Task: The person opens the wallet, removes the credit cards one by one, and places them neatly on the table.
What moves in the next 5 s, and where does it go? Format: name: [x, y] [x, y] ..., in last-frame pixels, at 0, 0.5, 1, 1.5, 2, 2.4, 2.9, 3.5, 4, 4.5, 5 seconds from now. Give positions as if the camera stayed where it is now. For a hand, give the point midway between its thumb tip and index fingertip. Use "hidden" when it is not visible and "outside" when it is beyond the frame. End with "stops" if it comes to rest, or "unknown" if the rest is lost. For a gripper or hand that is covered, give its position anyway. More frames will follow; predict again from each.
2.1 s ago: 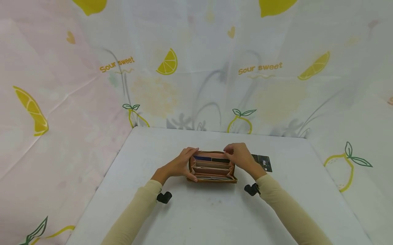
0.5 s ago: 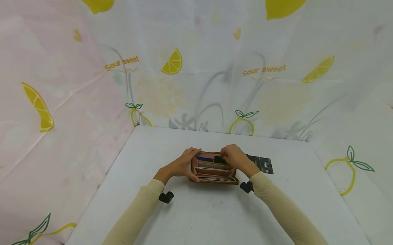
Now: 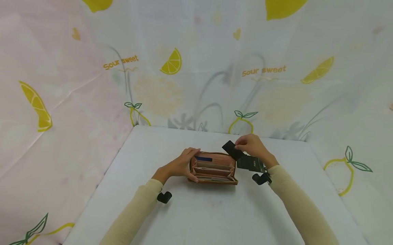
plain black card: [233, 150] [262, 152] [280, 167] [278, 167] stops
right hand: [233, 147] [264, 150] [283, 166] [281, 166] [279, 168] [275, 165] [233, 147] [201, 160] [201, 159] [200, 158] [199, 156]

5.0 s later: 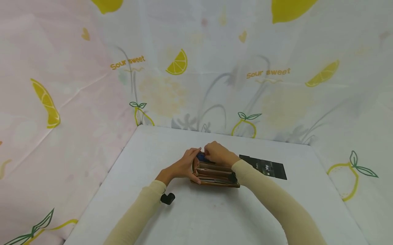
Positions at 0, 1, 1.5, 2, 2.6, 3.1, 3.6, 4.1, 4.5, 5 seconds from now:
dark blue card: [203, 157] [223, 148] [262, 148] [289, 164] [292, 172] stops
right hand: [203, 157] [222, 146] [263, 147] [293, 165] [296, 173] [292, 174] [255, 160] [224, 176] [219, 182] [222, 183]

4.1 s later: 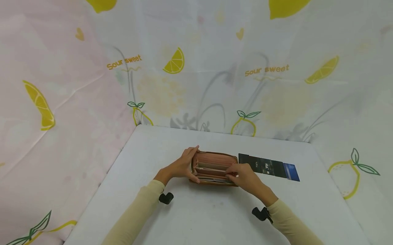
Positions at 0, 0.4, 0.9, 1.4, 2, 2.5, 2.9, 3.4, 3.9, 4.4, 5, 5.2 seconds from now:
teal card with stripe: hidden hidden hidden hidden hidden [216, 179] [218, 179] [236, 165] [251, 171] [246, 179] stops
right hand: [223, 176] [217, 182] [221, 182] [219, 182] [223, 181] [221, 177] [221, 178] [238, 163] [253, 169] [248, 178] stops

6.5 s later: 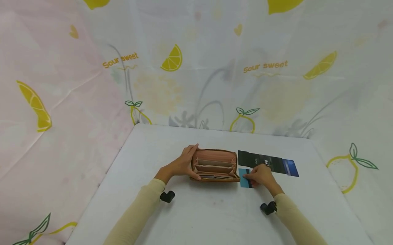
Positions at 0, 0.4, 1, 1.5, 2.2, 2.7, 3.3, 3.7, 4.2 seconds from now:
right hand: [244, 179] [246, 179] [232, 168] [220, 179] [221, 180] [222, 178] [220, 178] [221, 179] [223, 183]

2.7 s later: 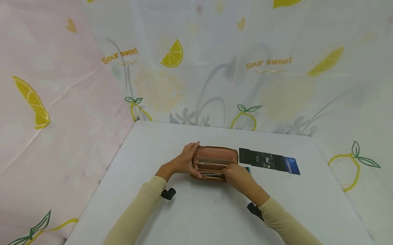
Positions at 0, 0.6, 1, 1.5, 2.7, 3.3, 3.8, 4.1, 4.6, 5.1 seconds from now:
black VIP card: hidden [216, 176] [218, 176] [219, 178] [222, 175] [224, 173] [223, 176] [230, 172] [254, 169] [262, 177]
right hand: [223, 176] [221, 176] [222, 177] [224, 180] [228, 175] [226, 171] [222, 175] [231, 171] [255, 167] [264, 178]

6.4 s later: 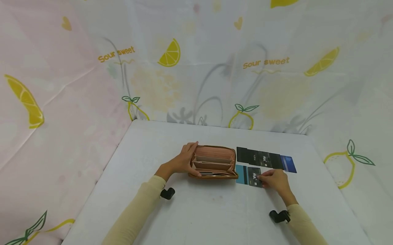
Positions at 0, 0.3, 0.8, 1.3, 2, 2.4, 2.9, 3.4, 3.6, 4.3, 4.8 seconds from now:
black VIP card: hidden hidden hidden hidden hidden hidden [199, 172] [199, 167] [203, 167] [248, 163] [270, 174]
right hand: [257, 179] [257, 179] [223, 165] [202, 172] [200, 177] [199, 175] [199, 173] [201, 170] [204, 168] [250, 164] [273, 175]

